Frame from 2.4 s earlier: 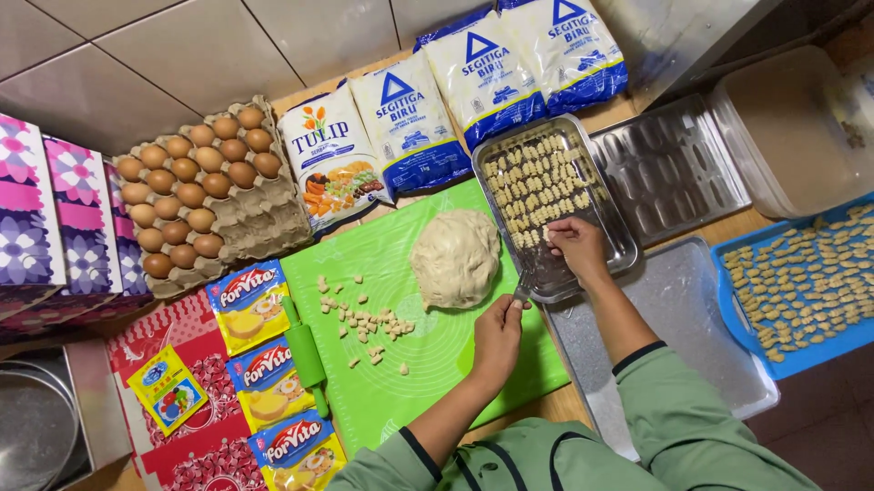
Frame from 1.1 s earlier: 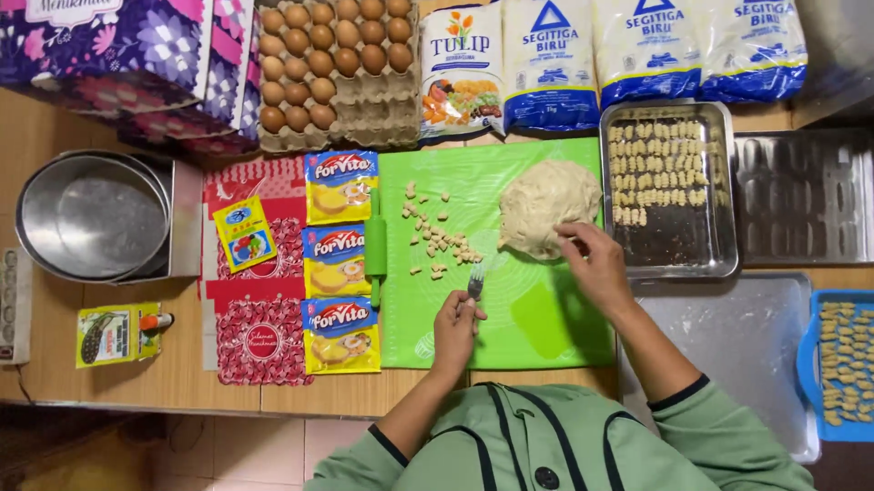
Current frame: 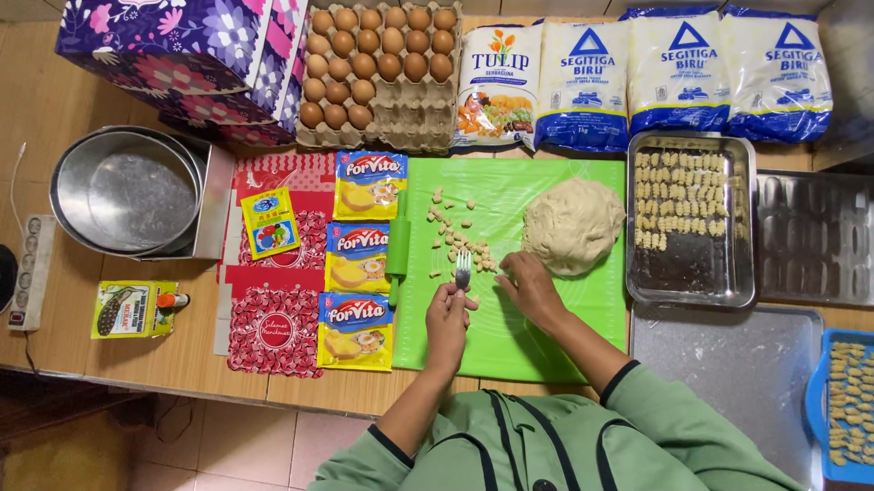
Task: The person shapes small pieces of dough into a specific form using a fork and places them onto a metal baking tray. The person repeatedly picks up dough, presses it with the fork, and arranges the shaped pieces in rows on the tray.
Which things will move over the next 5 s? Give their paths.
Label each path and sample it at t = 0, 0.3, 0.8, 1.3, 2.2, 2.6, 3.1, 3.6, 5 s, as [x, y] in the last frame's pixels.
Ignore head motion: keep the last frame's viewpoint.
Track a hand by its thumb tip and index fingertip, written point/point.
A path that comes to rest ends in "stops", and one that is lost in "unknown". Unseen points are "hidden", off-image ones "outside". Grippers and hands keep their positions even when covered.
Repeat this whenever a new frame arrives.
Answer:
metal fork: [462, 276] [456, 274] [477, 274] [515, 279] [544, 301] [544, 297] [545, 293] [540, 284] [500, 267]
small dough piece: [500, 278] [494, 273] [521, 265] [524, 263] [554, 273] [555, 268] [558, 263] [551, 253] [503, 245]
left hand: [459, 293]/[466, 288] [452, 294]/[459, 290] [472, 293]/[480, 288] [506, 294]/[520, 290] [533, 320]/[548, 317] [535, 316]/[550, 313] [539, 311]/[552, 310] [534, 303]/[549, 298] [494, 286]/[505, 278]
right hand: [497, 280]/[502, 269] [495, 280]/[497, 272] [518, 269]/[514, 254] [522, 261]/[520, 242] [563, 267]/[549, 257] [570, 265]/[552, 248] [550, 278]/[551, 248] [563, 269]/[555, 227] [572, 235]/[569, 227]

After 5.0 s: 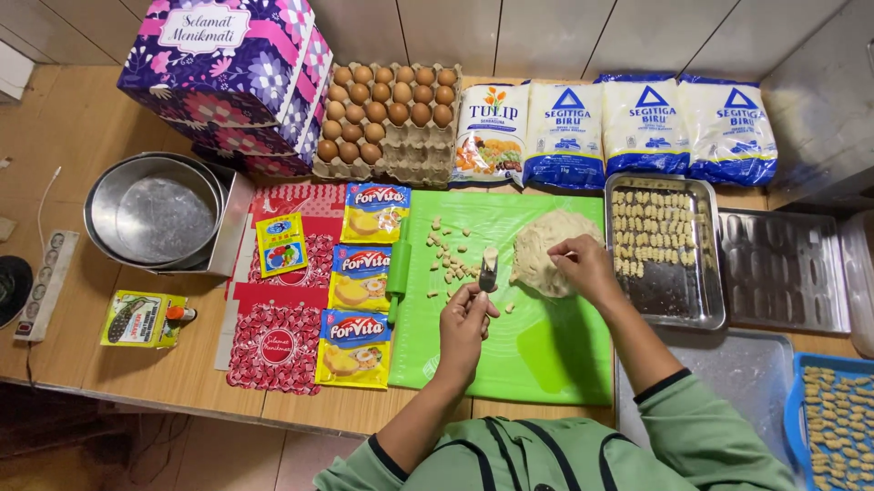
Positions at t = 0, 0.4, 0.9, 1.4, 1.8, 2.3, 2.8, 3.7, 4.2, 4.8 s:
metal fork: [488, 278] [500, 277] [511, 289] [519, 292] [523, 296] [522, 296] [516, 297] [526, 295] [522, 296] [515, 289]
small dough piece: [490, 258] [506, 253] [520, 260] [527, 267] [532, 271] [529, 270] [525, 271] [535, 269] [532, 270] [523, 265]
left hand: [482, 295]/[492, 288] [496, 293]/[508, 288] [509, 305]/[519, 304] [513, 306]/[525, 307] [517, 312]/[529, 310] [516, 313]/[529, 307] [510, 313]/[524, 311] [519, 312]/[534, 304] [517, 311]/[530, 309] [509, 305]/[522, 303]
right hand: [554, 258]/[551, 252] [535, 241]/[524, 221] [517, 281]/[509, 254] [538, 265]/[519, 255] [535, 270]/[521, 260] [534, 271]/[524, 260] [532, 272]/[521, 265] [535, 283]/[520, 266] [535, 259]/[519, 267] [535, 267]/[528, 262]

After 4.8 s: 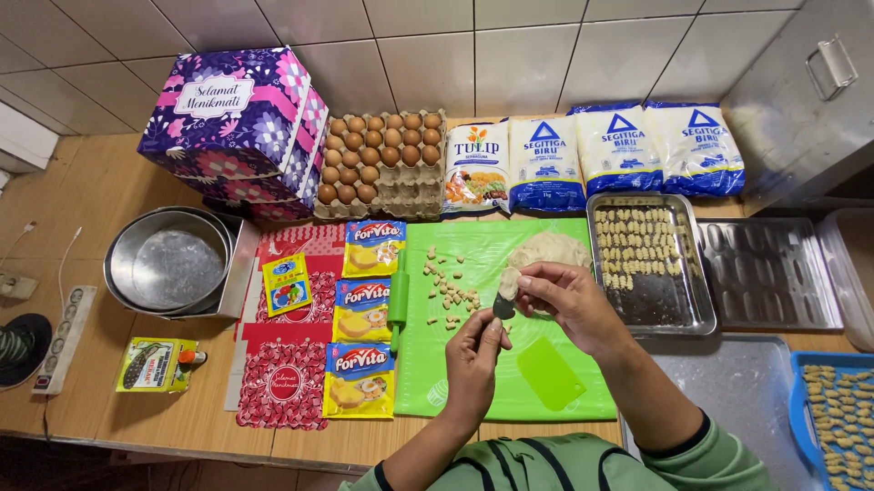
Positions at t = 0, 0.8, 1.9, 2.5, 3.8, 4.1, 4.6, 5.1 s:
metal fork: [504, 307] [505, 308] [510, 300] [502, 300] [503, 305] [499, 302] [494, 300] [487, 298]
small dough piece: [509, 284] [513, 284] [517, 277] [507, 276] [510, 280] [502, 279] [498, 276] [491, 274]
left hand: [500, 322]/[512, 319] [502, 323]/[515, 317] [506, 313]/[518, 314] [499, 313]/[510, 320] [500, 318]/[512, 319] [495, 315]/[509, 316] [490, 313]/[500, 314] [483, 310]/[495, 315]
right hand: [521, 284]/[515, 280] [515, 284]/[504, 291] [518, 275]/[507, 281] [518, 268]/[495, 268] [508, 283]/[494, 280] [507, 272]/[491, 277] [499, 270]/[484, 271] [491, 268]/[473, 264]

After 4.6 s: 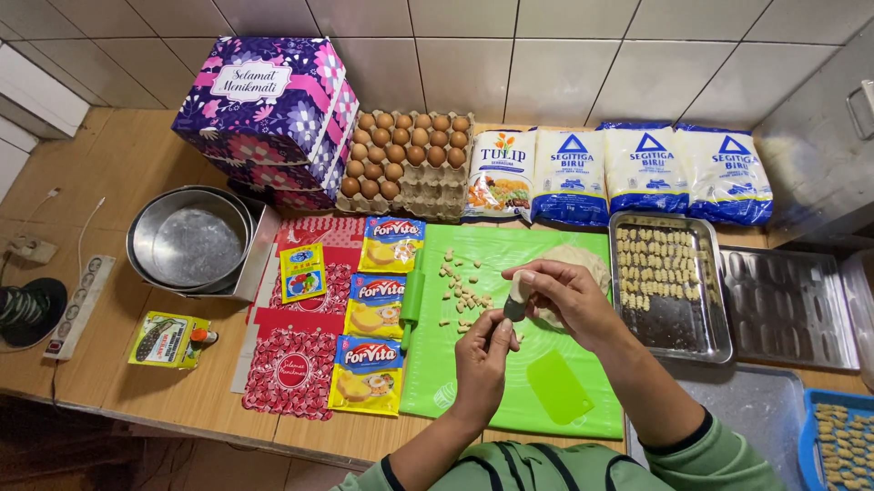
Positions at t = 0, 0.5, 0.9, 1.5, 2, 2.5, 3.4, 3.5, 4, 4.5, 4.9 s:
right hand: [523, 279]/[506, 278] [514, 276]/[495, 271] [506, 291]/[499, 278] [508, 288]/[514, 294] [535, 269]/[521, 285] [520, 275]/[507, 290] [512, 301]/[510, 258] [517, 293]/[509, 260] [518, 297]/[512, 258] [521, 300]/[511, 266] [524, 299]/[513, 269]

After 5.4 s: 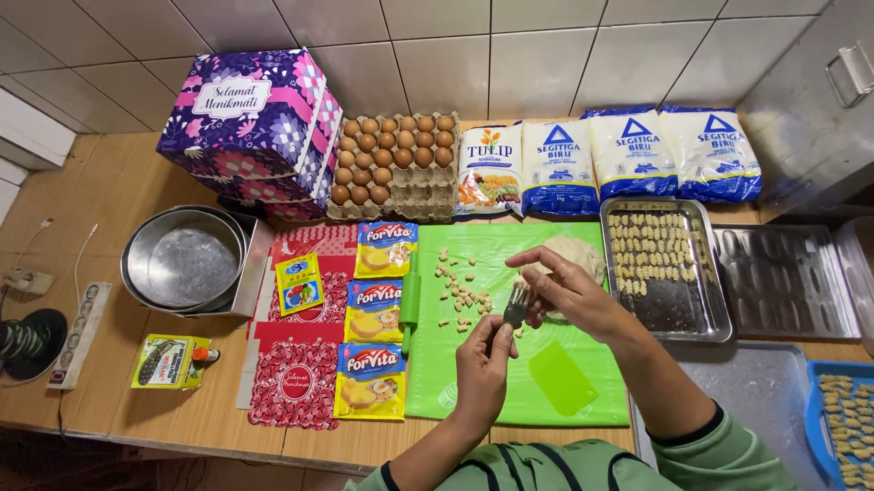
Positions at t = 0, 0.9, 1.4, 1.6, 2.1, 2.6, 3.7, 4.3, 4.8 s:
metal fork: [515, 311] [514, 317] [517, 316] [519, 315] [514, 316] [523, 322] [565, 324] [522, 324] [456, 315]
small dough piece: [523, 282] [525, 286] [526, 284] [527, 284] [535, 271] [543, 289] [647, 288] stops
left hand: [510, 327]/[518, 335] [508, 332]/[516, 340] [510, 332]/[518, 340] [511, 333]/[520, 337] [509, 332]/[516, 340] [517, 336]/[524, 347] [556, 333]/[563, 342] [517, 336]/[522, 344] [453, 331]/[461, 329]
right hand: [527, 274]/[508, 268] [521, 288]/[509, 277] [525, 280]/[512, 271] [535, 267]/[515, 270] [540, 265]/[520, 264] [539, 295]/[537, 292] [644, 293]/[647, 293] [661, 313]/[662, 278] [526, 346]/[518, 332]

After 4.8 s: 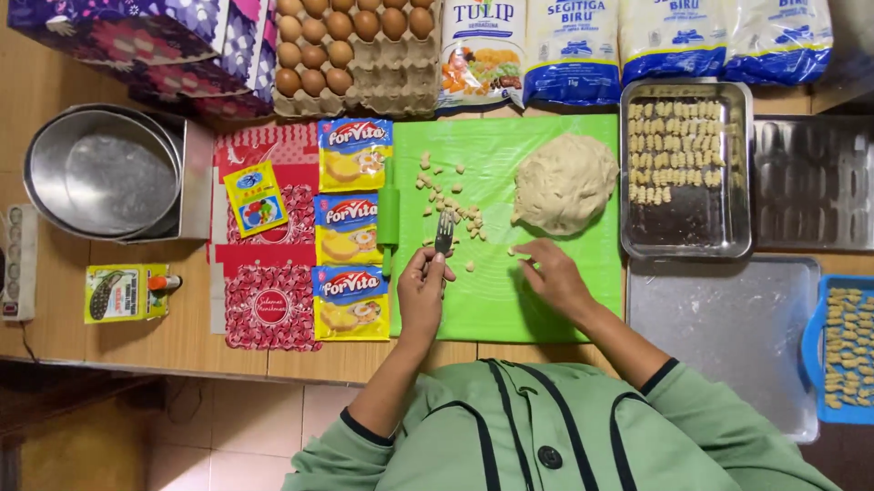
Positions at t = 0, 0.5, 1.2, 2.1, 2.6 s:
metal fork: [444, 239] [436, 252] [496, 267] stops
small dough piece: [512, 251] [481, 270] [503, 256] [509, 253] [511, 247]
left hand: [440, 257]/[450, 255] [432, 270]/[444, 267] [487, 287]/[498, 293] stops
right hand: [521, 264]/[513, 249] [481, 282]/[478, 269] [504, 253]/[499, 242] [520, 238]/[497, 230] [526, 243]/[504, 226]

